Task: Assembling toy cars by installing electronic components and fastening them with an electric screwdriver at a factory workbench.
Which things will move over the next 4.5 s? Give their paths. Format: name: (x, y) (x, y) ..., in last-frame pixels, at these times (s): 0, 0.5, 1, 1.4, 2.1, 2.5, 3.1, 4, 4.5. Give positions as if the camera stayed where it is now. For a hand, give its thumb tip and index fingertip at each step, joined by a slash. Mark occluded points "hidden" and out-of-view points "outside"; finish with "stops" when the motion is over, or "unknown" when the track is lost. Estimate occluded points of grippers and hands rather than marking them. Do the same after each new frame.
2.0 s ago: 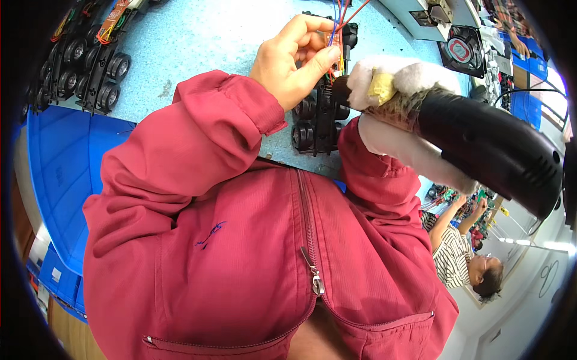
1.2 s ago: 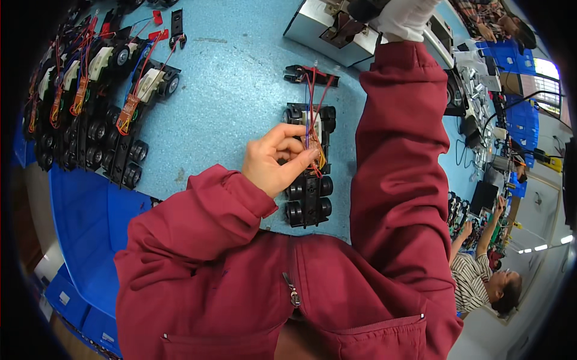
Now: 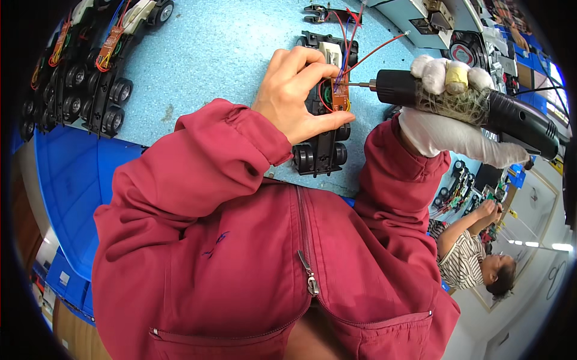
black electric screwdriver: (464, 103) (483, 114) outside (520, 65) (480, 125) (486, 140) (523, 157) (414, 142) (394, 122)
black toy truck chassis with wired circuit board: (323, 106) (324, 107) (325, 110) (327, 107) (330, 101) (338, 101) (261, 20) hidden hidden
black toy truck chassis with wired circuit board: (404, 124) (404, 124) (404, 124) (404, 124) (404, 124) (404, 124) (404, 124) (387, 132) (360, 136)
left hand: (339, 113)/(334, 73) (341, 113)/(337, 74) (336, 121)/(331, 81) (329, 113)/(332, 74) (325, 102)/(338, 63) (343, 106)/(349, 68) (284, 10)/outside outside (373, 106)/(380, 101)
right hand: (514, 175)/(482, 86) (503, 209)/(451, 71) unknown

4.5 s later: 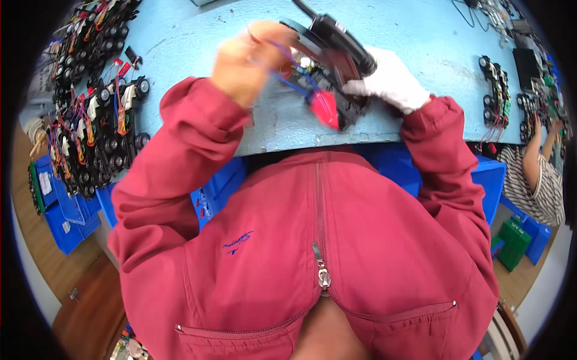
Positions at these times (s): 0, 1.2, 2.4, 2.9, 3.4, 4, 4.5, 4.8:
black electric screwdriver: (352, 49) (327, 85) (372, 83) hidden outside outside (236, 27) (222, 40)
black toy truck chassis with wired circuit board: (323, 81) (269, 104) (261, 94) (251, 85) (254, 82) stops
left hand: (282, 49)/(292, 41) (203, 108)/(211, 102) (255, 96)/(233, 95) (245, 95)/(227, 80) (248, 85)/(225, 73) (249, 85)/(226, 75) (248, 87)/(223, 79) (249, 87)/(221, 77)
right hand: (348, 89)/(344, 64) (314, 111)/(317, 94) (375, 86)/(341, 87) unknown

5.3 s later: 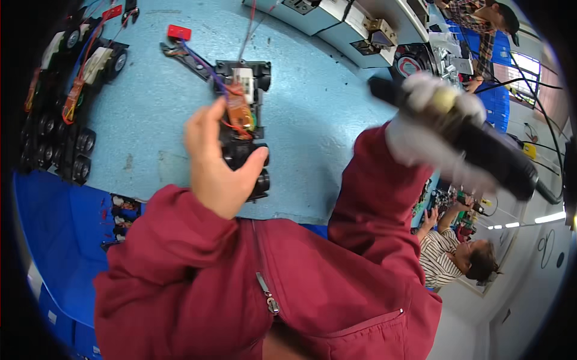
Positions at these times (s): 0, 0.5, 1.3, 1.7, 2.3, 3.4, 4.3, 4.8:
black electric screwdriver: (460, 130) (435, 94) (351, 113) (331, 103) (363, 163) outside (432, 122) (396, 104)
left hand: (252, 146)/(223, 102) (235, 90)/(226, 79) (256, 86)/(241, 79) (247, 95)/(247, 69) (243, 93)/(245, 76) (262, 149)/(257, 98) (267, 138)/(265, 92) (272, 135)/(268, 92)
right hand: (485, 194)/(461, 112) (488, 141)/(442, 76) (442, 201)/(310, 81) (400, 220)/(309, 45) (423, 235)/(337, 147) unknown

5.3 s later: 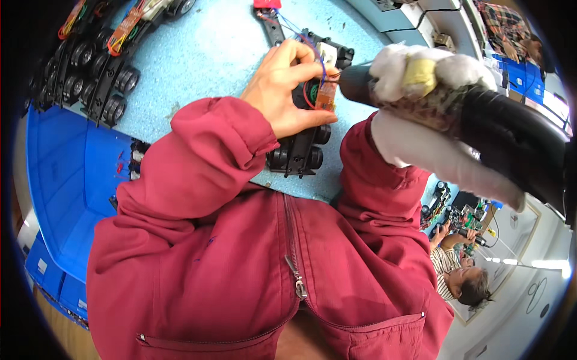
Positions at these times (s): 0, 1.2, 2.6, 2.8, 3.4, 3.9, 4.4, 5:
black electric screwdriver: (464, 117) (478, 147) (464, 125) (460, 122) (461, 131) (455, 184) (458, 195) (440, 193)
black toy truck chassis with wired circuit board: (436, 203) (436, 203) (436, 203) (436, 203) (436, 203) (436, 203) (436, 203) (425, 199)
left hand: (325, 117)/(331, 75) (309, 116)/(316, 74) (311, 112)/(331, 70) (311, 114)/(333, 74) (313, 114)/(336, 76) (314, 120)/(308, 51) unknown
right hand: (492, 222)/(461, 89) (515, 215)/(494, 154) (518, 201)/(483, 130) (510, 173)/(481, 110) (500, 224)/(454, 124) (467, 247)/(423, 135) (472, 199)/(450, 187) (429, 195)/(433, 196)

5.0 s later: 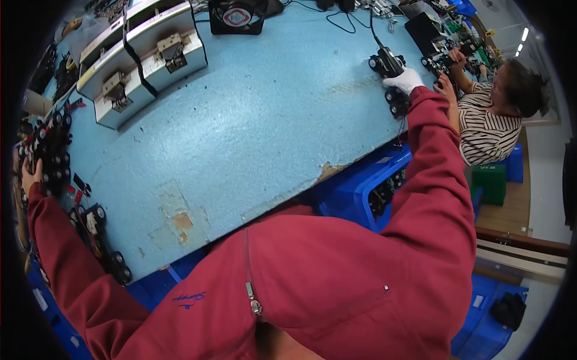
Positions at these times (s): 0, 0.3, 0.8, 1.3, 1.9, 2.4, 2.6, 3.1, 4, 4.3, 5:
black electric screwdriver: (393, 67) (348, 79) (229, 144) (212, 160) (215, 163) (221, 159) (242, 138) (251, 134) (221, 155) (219, 147) (199, 17)
black toy truck chassis with wired circuit board: (390, 87) (345, 107) (234, 185) (198, 196) (192, 194) (193, 194) (191, 196) (191, 196) (186, 192) (187, 192) (195, 185)
left hand: (39, 159)/(28, 154) (95, 157)/(85, 136) (252, 202)/(268, 187) (128, 204)/(142, 185) (146, 184)/(140, 163) (156, 194)/(160, 181) (169, 229)/(169, 219) (174, 217)/(182, 216) (191, 199)/(185, 195) (191, 200)/(176, 197) (197, 191)/(174, 179)
right hand: (388, 81)/(394, 76) (338, 102)/(344, 93) (225, 171)/(232, 159) (194, 173)/(199, 172) (198, 173)/(204, 174) (204, 167)/(210, 170) (225, 127)/(225, 137) (239, 116)/(234, 129) (285, 154)/(199, 143) (280, 155)/(197, 153) (217, 2)/(190, 8)

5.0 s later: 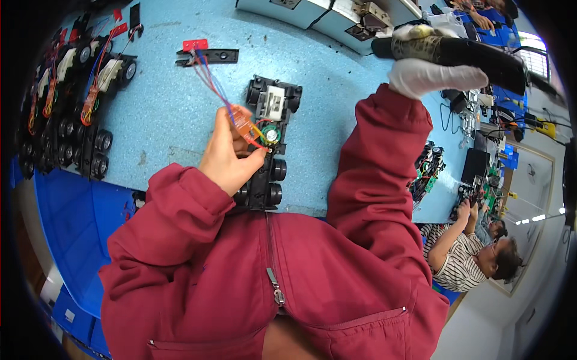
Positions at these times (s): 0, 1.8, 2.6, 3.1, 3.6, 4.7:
black electric screwdriver: (451, 56) (422, 25) outside (436, 106) (393, 145) (420, 58)
left hand: (262, 151)/(247, 117) (269, 100)/(271, 93) (273, 103)/(271, 97) (278, 91)/(280, 86) (281, 91)/(277, 86) (261, 118)/(264, 101)
right hand: (483, 88)/(445, 33) (464, 39)/(401, 10) (483, 4)/outside (491, 151)/(441, 77) (454, 203)/(386, 119) (492, 123)/(384, 39)

